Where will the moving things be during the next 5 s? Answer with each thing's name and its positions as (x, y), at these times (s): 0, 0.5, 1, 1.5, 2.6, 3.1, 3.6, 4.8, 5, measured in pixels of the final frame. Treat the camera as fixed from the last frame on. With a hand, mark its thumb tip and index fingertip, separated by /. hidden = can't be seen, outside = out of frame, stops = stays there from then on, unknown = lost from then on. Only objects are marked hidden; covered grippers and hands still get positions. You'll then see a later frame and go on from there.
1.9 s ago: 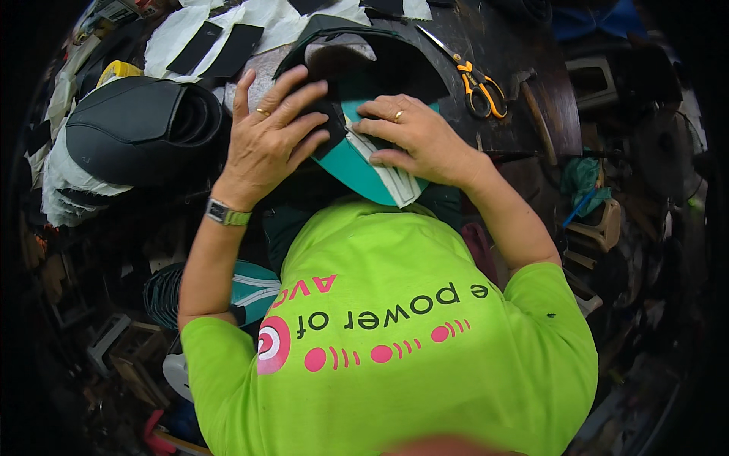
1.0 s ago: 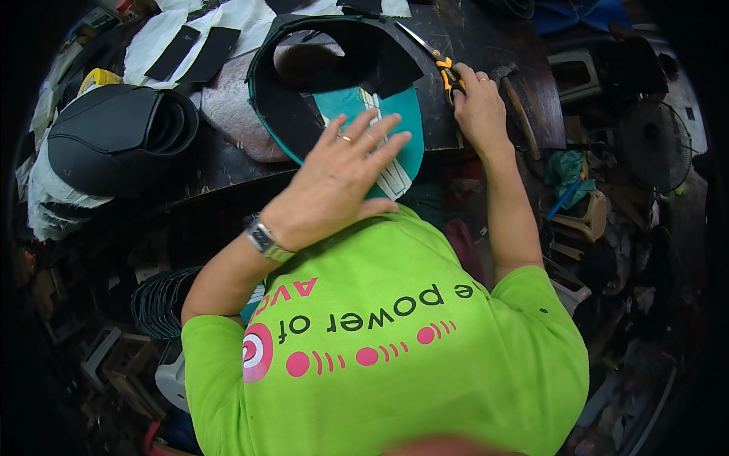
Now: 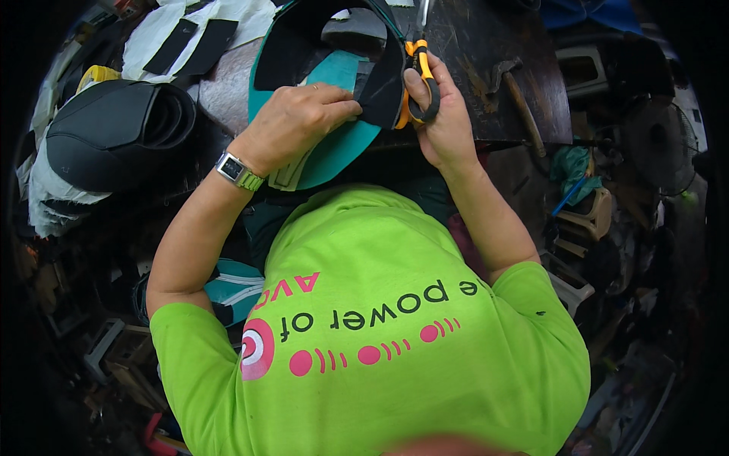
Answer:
orange and black scissors: (418, 55) (407, 87) (409, 86) (440, 173) (460, 147) (451, 141) (449, 146) (440, 119) (440, 105)
teal and black shoe upper: (328, 85) (326, 91) (326, 92) (331, 90) (331, 93) (336, 90) (336, 91) (330, 98) (325, 100)
left hand: (342, 119)/(352, 107) (346, 115)/(355, 99) (346, 100)/(344, 82) (360, 117)/(367, 98) (355, 124)/(360, 110) (353, 131)/(361, 116) (354, 132)/(360, 118) (311, 36)/outside (310, 18)/outside
right hand: (402, 76)/(407, 50) (370, 136)/(406, 69) (373, 131)/(398, 76) (471, 212)/(423, 181) (500, 156)/(463, 174) (476, 157)/(455, 170) (474, 177)/(459, 172) (466, 136)/(450, 108) (465, 121)/(455, 95)

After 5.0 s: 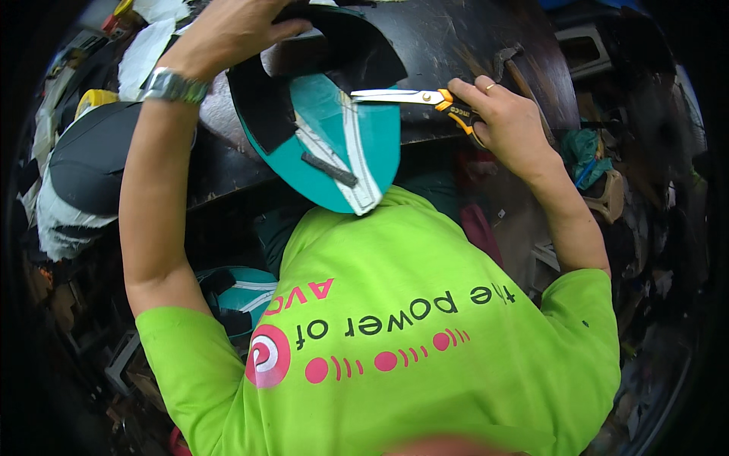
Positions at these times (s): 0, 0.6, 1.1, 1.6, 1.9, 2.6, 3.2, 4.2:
orange and black scissors: (442, 99) (438, 127) (442, 137) (451, 134) (447, 129) (423, 131) (412, 132) (383, 148)
teal and black shoe upper: (323, 105) (354, 62) (352, 58) (349, 56) (355, 52) (352, 56) (341, 69) (311, 94)
left hand: (298, 23)/outside (331, 88)/(359, 58) (371, 81)/(373, 75) (375, 67)/(371, 61) (385, 66)/(380, 61) (413, 73)/(406, 64) (320, 138)/(328, 114) (290, 140)/(287, 107)
right hand: (469, 113)/(456, 88) (437, 158)/(435, 145) (435, 169)/(437, 155) (440, 175)/(450, 145) (438, 176)/(462, 127) (404, 164)/(425, 145) (407, 169)/(403, 152) (396, 170)/(384, 173)

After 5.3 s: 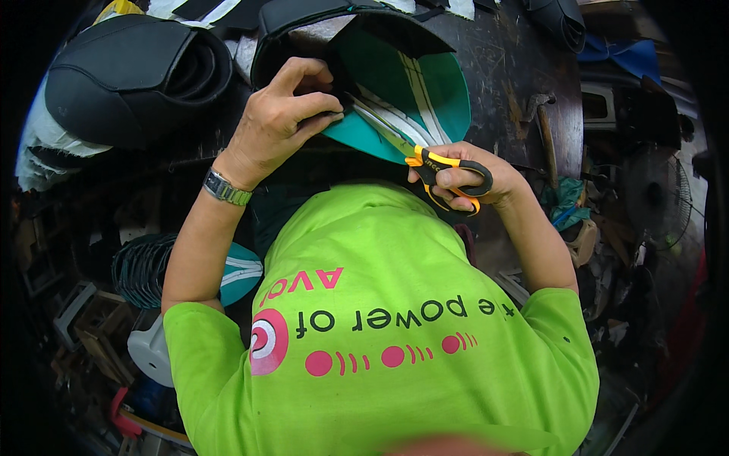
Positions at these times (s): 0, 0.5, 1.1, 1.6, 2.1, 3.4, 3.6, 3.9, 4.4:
orange and black scissors: (418, 157) (515, 83) (456, 32) (441, 31) (480, 117) (498, 85) (492, 67) stops
teal and black shoe upper: (362, 82) (363, 93) (362, 102) (359, 112) (368, 103) (385, 96) (382, 93) (376, 85) (377, 73)
white lining with black tongue: (245, 9) (245, 9) (245, 9) (245, 9) (245, 9) (245, 9) (245, 9) (245, 9) outside
left hand: (328, 117)/(335, 106) (358, 147)/(364, 118) (406, 49)/(406, 46) (368, 62)/(367, 60) (377, 43)/(382, 40) (428, 70)/(447, 65) (415, 94)/(458, 70) (310, 25)/(304, 14) (278, 1)/outside
right hand: (432, 180)/(415, 180) (473, 115)/(490, 67) (412, 66)/(429, 31) (407, 68)/(426, 32) (476, 153)/(495, 107) (490, 109)/(510, 85) (492, 92)/(500, 71) outside outside

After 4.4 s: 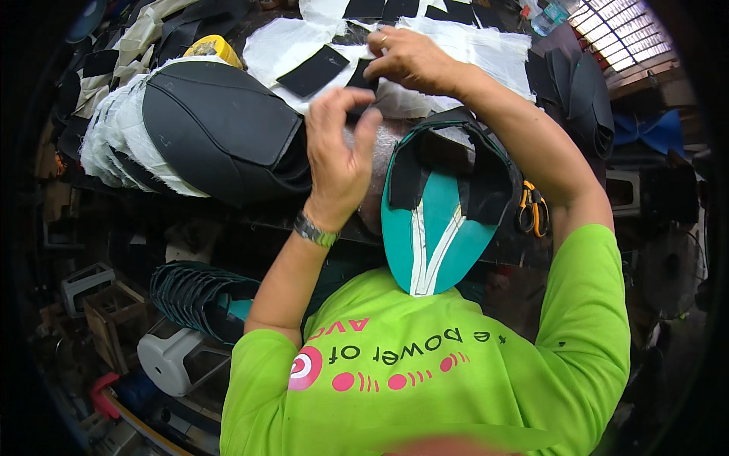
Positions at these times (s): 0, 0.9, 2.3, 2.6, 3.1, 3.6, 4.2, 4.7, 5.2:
white lining with black tongue: (367, 78) (560, 295) (440, 226) (444, 236) (444, 216) stops
left hand: (378, 115)/(367, 99) (511, 255)/(535, 139) (400, 217)/(416, 204) (408, 244)/(424, 233) (410, 202)/(419, 191) (411, 203)/(415, 193) (405, 200)/(409, 189) stops
right hand: (384, 73)/(369, 75) (597, 305)/(605, 292) (477, 210)/(470, 197) (473, 234)/(469, 220) (473, 200)/(468, 183) (474, 196)/(469, 182) (476, 194)/(470, 175) (478, 199)/(498, 168) (476, 191)/(511, 162)

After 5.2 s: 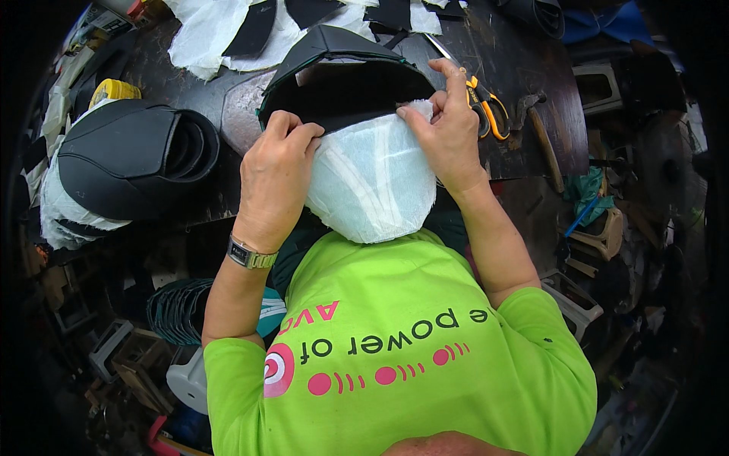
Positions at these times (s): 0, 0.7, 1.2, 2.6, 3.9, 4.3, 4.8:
teal and black shoe upper: (353, 117) (353, 118) (234, 177) (320, 129) (321, 133) (321, 130) (326, 128)
white lining with black tongue: (367, 148) (374, 150) (224, 304) (306, 159) (310, 165) (314, 161) (321, 160)
left hand: (314, 142)/(314, 132) (338, 142)/(343, 112) (184, 141)/(226, 66) (350, 171)/(350, 125) (356, 180)/(364, 137) (365, 180)/(372, 137) (371, 187)/(372, 133)
right hand: (403, 109)/(432, 63) (401, 115)/(404, 92) (287, 291)/(250, 244) (398, 112)/(389, 106) (385, 98)/(378, 87) (384, 108)/(372, 90) (367, 100)/(371, 88)

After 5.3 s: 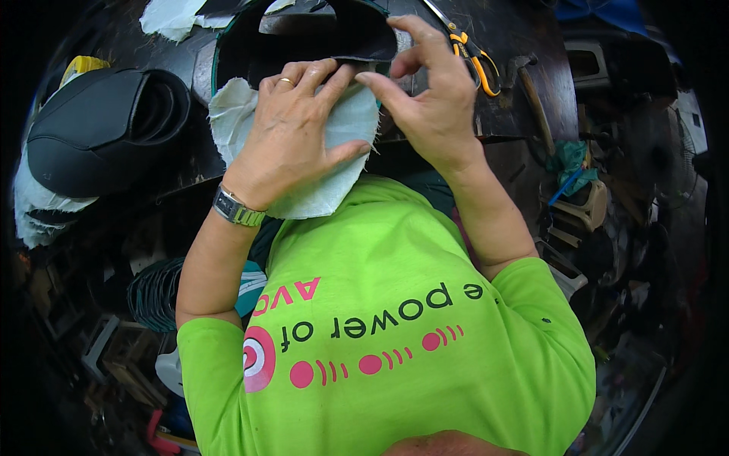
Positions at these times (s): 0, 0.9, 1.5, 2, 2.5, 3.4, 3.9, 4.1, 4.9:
teal and black shoe upper: (303, 80) (305, 82) (305, 83) (316, 86) (310, 87) (358, 65) (356, 69) stops
white lining with black tongue: (296, 116) (300, 119) (300, 120) (296, 117) (302, 121) (406, 76) (407, 66) (406, 62) (403, 69)
left hand: (356, 143)/(349, 65) (352, 149)/(349, 87) (353, 186)/(385, 117) (352, 186)/(369, 136) (232, 30)/(225, 1) (320, 119)/(322, 100) (320, 105)/(324, 93) (315, 98)/(312, 84) (308, 75)/(305, 72)
right hand: (365, 77)/(387, 18) (390, 78)/(367, 66) (391, 81)/(366, 72) (361, 135)/(356, 80) (374, 86)/(377, 20) (357, 127)/(350, 89) (359, 103)/(364, 90) (369, 94)/(371, 88) (353, 118)/(340, 102)

